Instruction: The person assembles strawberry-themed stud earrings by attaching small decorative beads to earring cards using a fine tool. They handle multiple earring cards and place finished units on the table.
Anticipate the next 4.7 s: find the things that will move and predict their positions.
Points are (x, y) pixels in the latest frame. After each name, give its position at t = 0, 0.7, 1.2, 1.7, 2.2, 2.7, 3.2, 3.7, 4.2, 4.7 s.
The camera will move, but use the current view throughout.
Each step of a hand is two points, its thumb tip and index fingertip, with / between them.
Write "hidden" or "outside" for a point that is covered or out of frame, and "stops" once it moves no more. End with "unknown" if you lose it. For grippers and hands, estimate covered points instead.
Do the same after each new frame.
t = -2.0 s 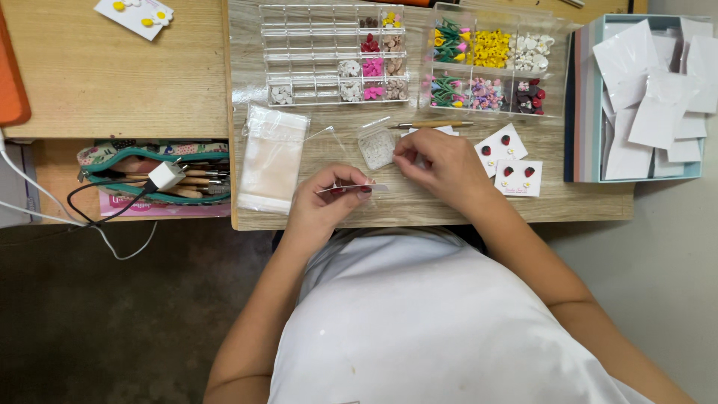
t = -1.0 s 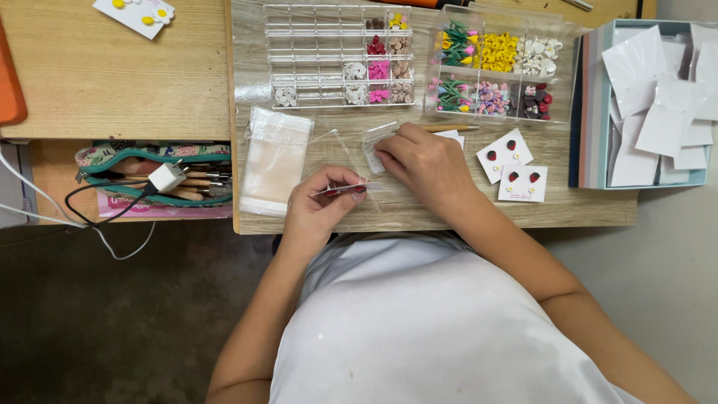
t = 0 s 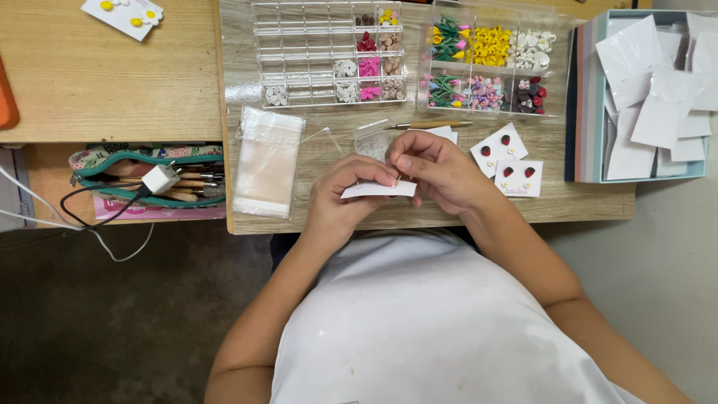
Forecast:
white card with strawberry earrings: (378, 190) (367, 188) (380, 195) (381, 205) (379, 200) (385, 204) (387, 207) (388, 205) (373, 167) (364, 153)
left hand: (397, 194)/(392, 183) (384, 192)/(377, 182) (398, 200)/(394, 190) (401, 208)/(396, 198) (395, 207)/(386, 195) (399, 212)/(389, 200) (400, 214)/(390, 201) (399, 212)/(388, 199) (388, 174)/(377, 161) (369, 169)/(358, 147)
right hand: (398, 158)/(394, 156) (403, 157)/(401, 157) (405, 178)/(402, 179) (405, 196)/(402, 194) (403, 198)/(400, 196) (410, 202)/(406, 199) (407, 205)/(405, 203) (409, 204)/(404, 203) (409, 181)/(411, 168) (388, 194)/(392, 190)

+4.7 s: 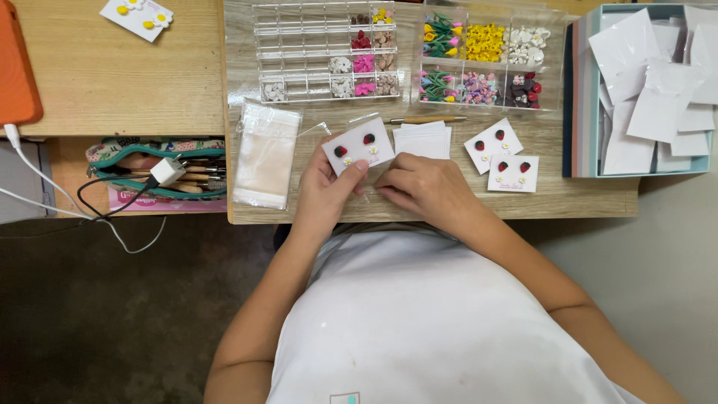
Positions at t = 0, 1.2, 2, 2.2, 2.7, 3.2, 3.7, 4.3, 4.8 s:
white card with strawberry earrings: (358, 147) (385, 167) (424, 224) (426, 226) (426, 227) (424, 234) (425, 237) (425, 236) (411, 233)
left hand: (362, 162)/(352, 142) (375, 166)/(381, 148) (407, 227)/(403, 214) (409, 225)/(407, 214) (407, 224)/(405, 213) (407, 228)/(404, 217) (407, 229)/(402, 218) (406, 230)/(399, 218) (391, 223)/(386, 214)
right hand: (381, 187)/(385, 184) (394, 186)/(419, 184) (419, 198)/(419, 196) (419, 200)/(417, 200) (418, 206)/(415, 205) (417, 211)/(412, 212) (414, 216)/(410, 214) (414, 218)/(409, 217) (395, 218)/(397, 212)

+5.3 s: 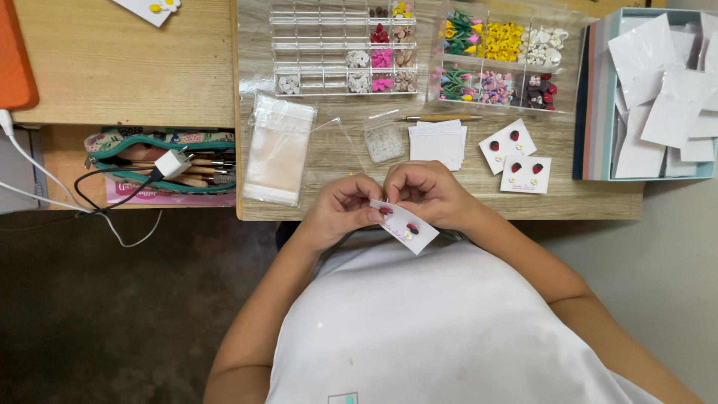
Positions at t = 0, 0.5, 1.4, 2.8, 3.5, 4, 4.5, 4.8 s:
white card with strawberry earrings: (404, 226) (382, 229) (386, 225) (426, 216) (444, 228) (454, 236) (453, 238) (452, 244)
left hand: (384, 215)/(378, 204) (368, 218)/(365, 208) (367, 218)/(363, 204) (406, 220)/(399, 207) (430, 229)/(423, 220) (433, 233)/(427, 224) (433, 229)/(429, 222) (430, 236)/(425, 227)
right hand: (390, 209)/(394, 205) (390, 181)/(398, 179) (381, 143)/(383, 141) (415, 161)/(410, 163) (438, 188)/(440, 186) (444, 208)/(441, 208) (442, 215)/(441, 213) (439, 221)/(437, 218)

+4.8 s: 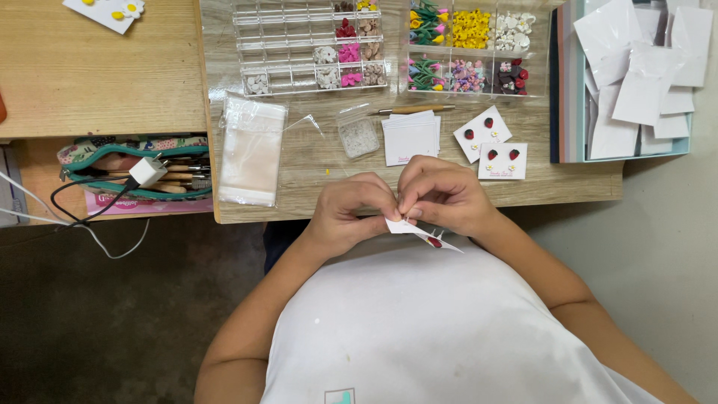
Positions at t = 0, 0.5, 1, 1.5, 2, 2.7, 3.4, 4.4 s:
white card with strawberry earrings: (422, 233) (425, 238) (422, 235) (412, 180) (402, 160) (418, 162) (478, 165) (516, 174)
left hand: (400, 227)/(395, 218) (401, 227)/(396, 218) (399, 222)/(389, 213) (389, 178)/(380, 171) (374, 155)/(379, 162) (385, 162)/(379, 153) (447, 162)/(445, 152) (480, 178)/(481, 172)
right hand: (407, 212)/(406, 209) (408, 221)/(407, 216) (408, 216)/(405, 211) (432, 156)/(412, 157) (426, 166)/(425, 166) (437, 170)/(437, 167) (490, 182)/(497, 163) (516, 184)/(526, 182)

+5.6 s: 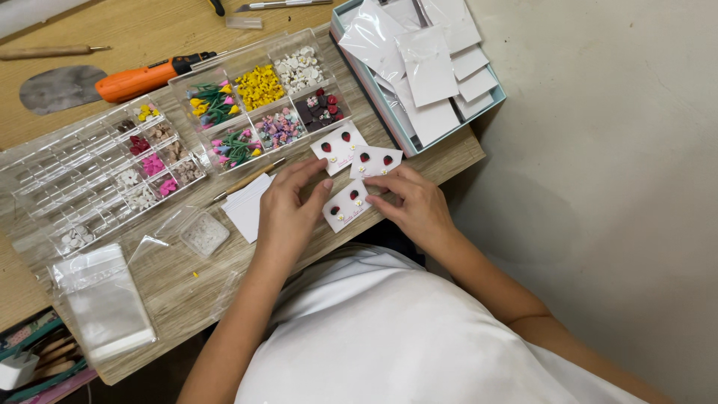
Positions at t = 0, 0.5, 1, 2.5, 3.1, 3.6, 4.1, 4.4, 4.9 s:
white card with strawberry earrings: (347, 205) (340, 199) (331, 196) (340, 184) stops
white card with strawberry earrings: (339, 147) (322, 152) (312, 157) stops
white card with strawberry earrings: (376, 163) (374, 161) (371, 160) (351, 143) stops
left hand: (329, 182)/(325, 161) (303, 184)/(300, 165) (312, 212)/(295, 180) (315, 190)/(312, 180) (330, 209)/(318, 175) (331, 204)/(317, 169) (286, 221)/(278, 203) (244, 256)/(239, 243) (230, 263)/(215, 245)
right hand: (370, 196)/(368, 182) (367, 189)/(368, 186) (374, 187)/(378, 152) (367, 163)/(368, 121) (359, 176)/(331, 163) (361, 171)/(337, 158) (325, 186)/(319, 183) (271, 229)/(271, 221) (261, 233)/(241, 200)

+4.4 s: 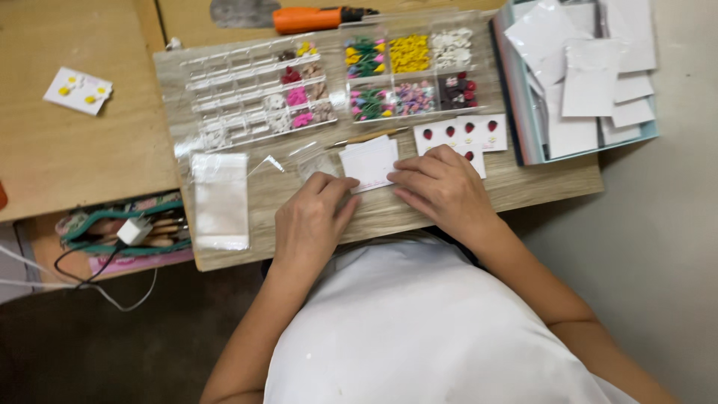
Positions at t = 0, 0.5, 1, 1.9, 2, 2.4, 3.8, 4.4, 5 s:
blank white earring card: (369, 166) (365, 170) (365, 172) (340, 203) (338, 202) (338, 198) (359, 174) stops
wooden-handled fine needle tool: (366, 137) (366, 137) (366, 137) (369, 137) (369, 137) (380, 143) (409, 222) (414, 216) (419, 216)
left hand: (358, 201)/(356, 188) (344, 203)/(337, 182) (350, 181)/(344, 179) (325, 204)/(322, 200) (323, 206)/(319, 200) (320, 205)/(320, 197) (342, 188)/(350, 181) stops
right hand: (393, 185)/(394, 178) (375, 186)/(371, 150) (373, 204)/(374, 185) (342, 146)/(341, 143) (342, 146)/(343, 143) (354, 144)/(354, 139) (355, 202)/(348, 197) (360, 201)/(353, 198) (361, 199)/(363, 202)

